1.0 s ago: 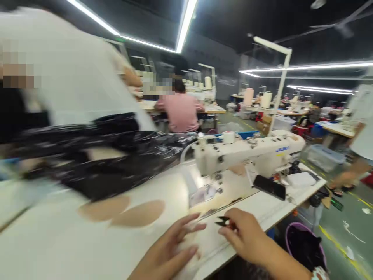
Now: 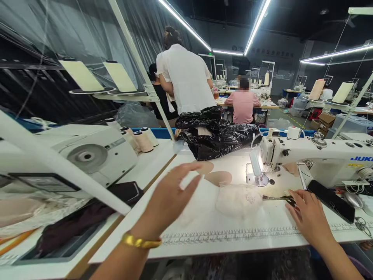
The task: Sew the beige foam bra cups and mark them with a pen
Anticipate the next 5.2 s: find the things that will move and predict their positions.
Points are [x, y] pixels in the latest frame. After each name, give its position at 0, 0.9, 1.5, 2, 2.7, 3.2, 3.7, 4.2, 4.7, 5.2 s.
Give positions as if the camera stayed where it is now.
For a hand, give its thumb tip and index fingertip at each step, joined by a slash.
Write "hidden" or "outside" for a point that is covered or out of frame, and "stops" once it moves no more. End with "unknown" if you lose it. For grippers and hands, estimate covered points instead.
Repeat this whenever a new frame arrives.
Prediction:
orange thread snips: [290, 200] [302, 209] stops
sheer lace cup piece: [239, 200] [244, 224] [241, 220] [251, 227] [245, 183] [227, 183] [227, 184] [227, 184] [232, 178] [237, 177]
beige teardrop foam pad: [205, 166] [205, 166] [225, 186] [245, 205] [248, 183] [253, 195] [257, 194] stops
right hand: [288, 204]/[287, 194] [259, 202]/[258, 214] [257, 194]/[257, 198] [260, 190]/[257, 198] [262, 190]/[254, 191] [266, 192]/[255, 194] [267, 194]/[258, 198] [268, 194]/[258, 198] [267, 191]/[260, 193] [269, 189]/[260, 189]

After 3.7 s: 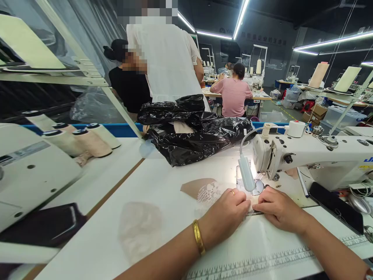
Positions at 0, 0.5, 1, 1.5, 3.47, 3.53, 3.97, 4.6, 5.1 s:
sheer lace cup piece: [213, 195] [213, 195] [220, 186] [227, 184] [236, 232] [239, 222] [258, 234] [259, 223] [259, 221]
beige teardrop foam pad: [251, 205] [252, 205] [251, 204] [251, 202] [251, 254] [257, 246] [253, 205] [254, 202] [253, 202]
left hand: [245, 206]/[242, 214] [247, 206]/[246, 214] [250, 198]/[249, 202] unknown
right hand: [265, 206]/[253, 213] [265, 206]/[254, 213] [264, 201]/[255, 204] [266, 198]/[255, 199] unknown

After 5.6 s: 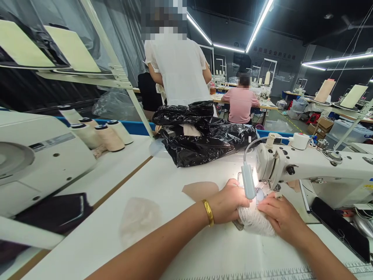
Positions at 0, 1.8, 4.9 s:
sheer lace cup piece: [255, 217] [256, 208] [259, 205]
right hand: [268, 210]/[257, 212] [272, 203]/[264, 198] [273, 201]/[264, 196]

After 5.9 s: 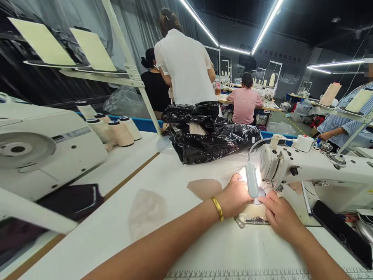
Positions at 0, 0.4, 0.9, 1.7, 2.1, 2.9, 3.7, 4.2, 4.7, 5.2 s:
sheer lace cup piece: [147, 215] [147, 215] [142, 237] outside outside [228, 256] outside outside [230, 198] [229, 195]
beige teardrop foam pad: [205, 188] [205, 188] [205, 188] [205, 188] [205, 188] [215, 191] [242, 234] [244, 224] [245, 216] [246, 210]
left hand: [250, 196]/[249, 202] [244, 248]/[238, 243] [140, 222]/[160, 219] outside/[209, 253] [198, 255]/[207, 238] [208, 198]/[212, 197] [226, 245]/[232, 223] outside/[254, 227] [223, 214]/[222, 226] [240, 211]/[236, 220]
right hand: [271, 207]/[258, 202] [278, 204]/[272, 200] [261, 227]/[253, 226] [229, 266]/[233, 241] [226, 245]/[229, 245] [244, 211]/[246, 223] [263, 222]/[257, 214] [241, 265]/[227, 250] [248, 216]/[237, 217] [258, 214]/[247, 218]

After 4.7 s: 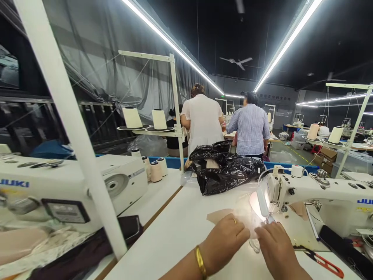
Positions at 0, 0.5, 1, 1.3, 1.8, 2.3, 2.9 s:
beige teardrop foam pad: [260, 238] [260, 233] [263, 233] stops
left hand: [242, 235]/[242, 247] [256, 237]/[253, 246] [257, 239]/[254, 245] [257, 242]/[256, 244] [260, 240]/[259, 244] [261, 239]/[261, 243] [263, 230]/[262, 235]
right hand: [263, 236]/[254, 237] [272, 237]/[262, 242] [273, 244]/[266, 252] [272, 244]/[264, 250] [274, 246]/[265, 249] [273, 246]/[266, 250] [274, 237]/[270, 242]

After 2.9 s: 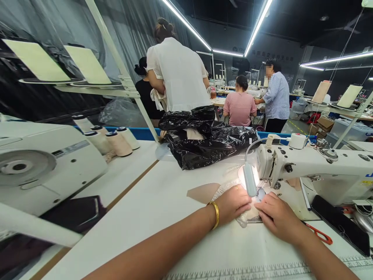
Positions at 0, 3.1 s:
sheer lace cup piece: [230, 191] [234, 251]
beige teardrop foam pad: [252, 212] [246, 256]
left hand: [251, 205]/[249, 208] [233, 240]/[241, 231]
right hand: [262, 211]/[258, 216] [252, 257]/[258, 222]

